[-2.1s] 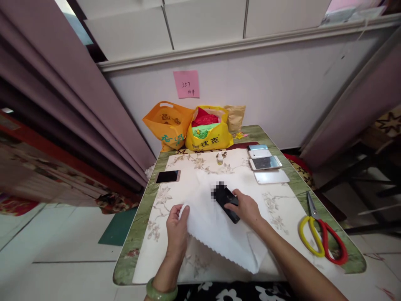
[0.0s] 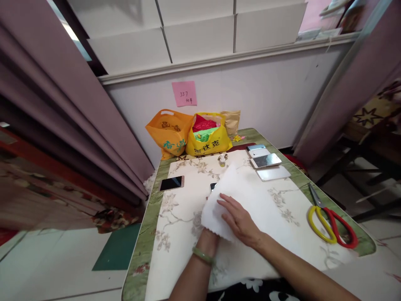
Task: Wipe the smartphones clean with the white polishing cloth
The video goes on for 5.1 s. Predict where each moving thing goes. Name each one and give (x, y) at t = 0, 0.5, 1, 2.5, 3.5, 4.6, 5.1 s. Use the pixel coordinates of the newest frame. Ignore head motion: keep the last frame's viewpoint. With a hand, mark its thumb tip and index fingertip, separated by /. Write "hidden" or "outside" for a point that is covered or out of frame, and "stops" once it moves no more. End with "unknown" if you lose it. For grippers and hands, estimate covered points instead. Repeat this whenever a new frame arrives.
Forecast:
white smartphone with black screen: (217, 197) (219, 212) (217, 208) (207, 205) (222, 201) stops
white polishing cloth: (241, 213) (250, 220) (252, 223) (246, 232) (248, 227) stops
left hand: (212, 200)/(218, 195) (217, 199)/(224, 194) (214, 201)/(220, 194) (196, 201)/(206, 192) (213, 198)/(221, 190) stops
right hand: (225, 215)/(218, 201) (218, 205)/(219, 187) (223, 210)/(216, 196) (255, 179)/(258, 179) (253, 180)/(257, 178) (272, 172)/(256, 173) (271, 173)/(258, 173)

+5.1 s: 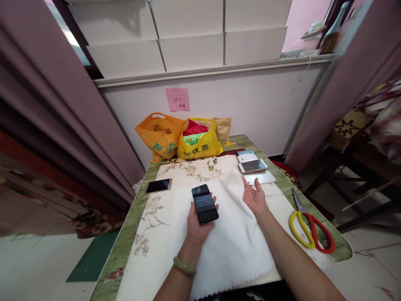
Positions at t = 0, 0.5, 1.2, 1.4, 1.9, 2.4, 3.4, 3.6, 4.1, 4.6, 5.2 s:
white smartphone with black screen: (205, 204) (204, 205) (199, 205) (206, 209) (205, 204) (201, 205) (202, 206) (196, 204) (205, 207) (198, 201) (205, 207)
white polishing cloth: (229, 232) (225, 233) (211, 243) (212, 243) (221, 232) (215, 242) (214, 243) (213, 240) (217, 238) (213, 242) (217, 242)
left hand: (194, 202)/(203, 193) (196, 201)/(205, 194) (195, 201)/(204, 202) (199, 201)/(207, 196) (196, 200)/(203, 193) (196, 201)/(205, 198) (197, 201)/(205, 198) (194, 201)/(204, 202) (199, 199)/(205, 194) (195, 201)/(202, 206) (196, 202)/(206, 196)
right hand: (254, 178)/(241, 177) (236, 188)/(239, 181) (203, 235)/(195, 213) (207, 207)/(203, 194) (242, 182)/(243, 177) (211, 207)/(204, 201) (213, 219)/(205, 209) (204, 223)/(197, 220) (200, 188)/(201, 189) (195, 224)/(196, 223) (213, 180)/(215, 183)

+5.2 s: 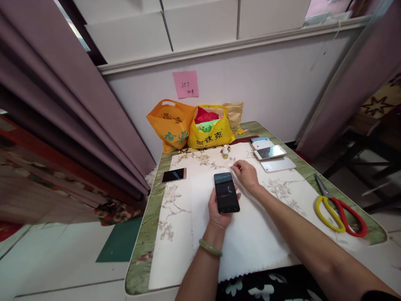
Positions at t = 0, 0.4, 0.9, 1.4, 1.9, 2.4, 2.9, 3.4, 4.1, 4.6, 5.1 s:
white smartphone with black screen: (226, 192) (226, 193) (226, 192) (232, 193) (231, 193) (230, 193) (233, 195) (229, 194) (230, 197) (232, 200) (235, 203)
left hand: (216, 188)/(226, 182) (218, 187)/(225, 183) (220, 187)/(225, 185) (223, 186)/(237, 187) unknown
right hand: (232, 166)/(234, 169) (221, 177)/(223, 178) (222, 183)/(224, 185) (245, 165)/(244, 170) (229, 203)/(228, 202) (232, 200)/(229, 199) (244, 165)/(244, 167) (233, 201)/(231, 200) (241, 166)/(241, 168) (232, 207)/(230, 208) (232, 170)/(232, 174)

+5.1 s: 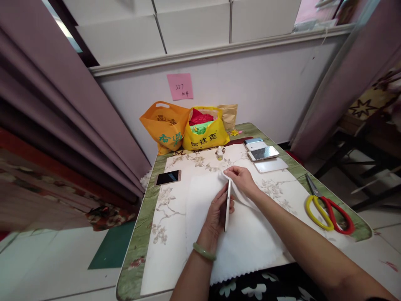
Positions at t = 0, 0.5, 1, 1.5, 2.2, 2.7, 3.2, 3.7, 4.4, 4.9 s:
white smartphone with black screen: (227, 205) (224, 204) (218, 201) (214, 203) (221, 203) (221, 199) (216, 197) (218, 199) (218, 199) (221, 201)
left hand: (225, 194)/(229, 186) (218, 192)/(229, 190) (209, 189)/(223, 186) (210, 195)/(219, 190) (212, 190)/(222, 185) (211, 190)/(222, 184) (214, 196)/(218, 194) (212, 190)/(224, 190) (212, 190)/(224, 185) (214, 189)/(221, 184)
right hand: (225, 172)/(226, 176) (235, 171)/(234, 176) (235, 185)/(236, 188) (223, 220)/(223, 221) (238, 186)/(231, 184) (234, 191)/(229, 187) (218, 227)/(209, 204) (226, 245)/(215, 212) (239, 218)/(228, 202) (220, 191)/(213, 182)

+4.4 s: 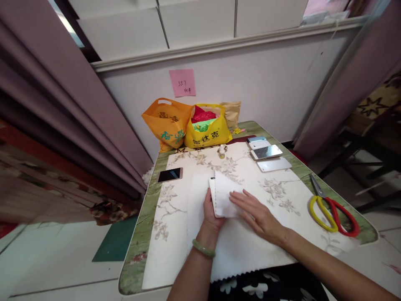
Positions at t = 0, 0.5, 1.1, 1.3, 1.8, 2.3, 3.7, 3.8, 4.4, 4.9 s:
white smartphone with black screen: (219, 197) (223, 199) (218, 198) (221, 199) (223, 197) (223, 198) (228, 197) (228, 200) (222, 196) (220, 198)
left hand: (214, 188)/(226, 183) (216, 187)/(223, 182) (214, 190)/(222, 186) (213, 188)/(222, 183) (215, 188)/(226, 185) (224, 192)/(223, 184) (227, 193)/(225, 187) (227, 194)/(225, 187) (210, 188)/(222, 185) (213, 189)/(222, 186)
right hand: (241, 217)/(230, 201) (222, 189)/(215, 180) (221, 206)/(210, 200) (219, 188)/(213, 180) (243, 198)/(237, 194) (234, 205)/(233, 202) (229, 176)/(232, 179) (230, 181)/(232, 183) (244, 184)/(239, 185) (223, 217)/(220, 193)

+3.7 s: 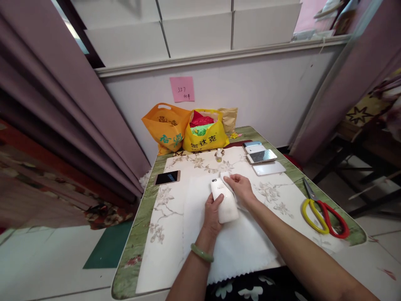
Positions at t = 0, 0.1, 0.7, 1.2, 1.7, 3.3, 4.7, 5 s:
white smartphone with black screen: (224, 200) (224, 202) (218, 199) (216, 200) (216, 199) hidden (212, 197) (217, 200)
left hand: (223, 196)/(221, 190) (222, 196)/(221, 190) (207, 191)/(219, 188) (209, 192)/(219, 189) (210, 191)/(217, 187) unknown
right hand: (225, 179)/(228, 182) (226, 184)/(228, 186) (240, 186)/(235, 188) (219, 220)/(216, 195) (215, 218)/(212, 193) (213, 216)/(209, 193) (205, 210)/(198, 195) (208, 187)/(208, 172)

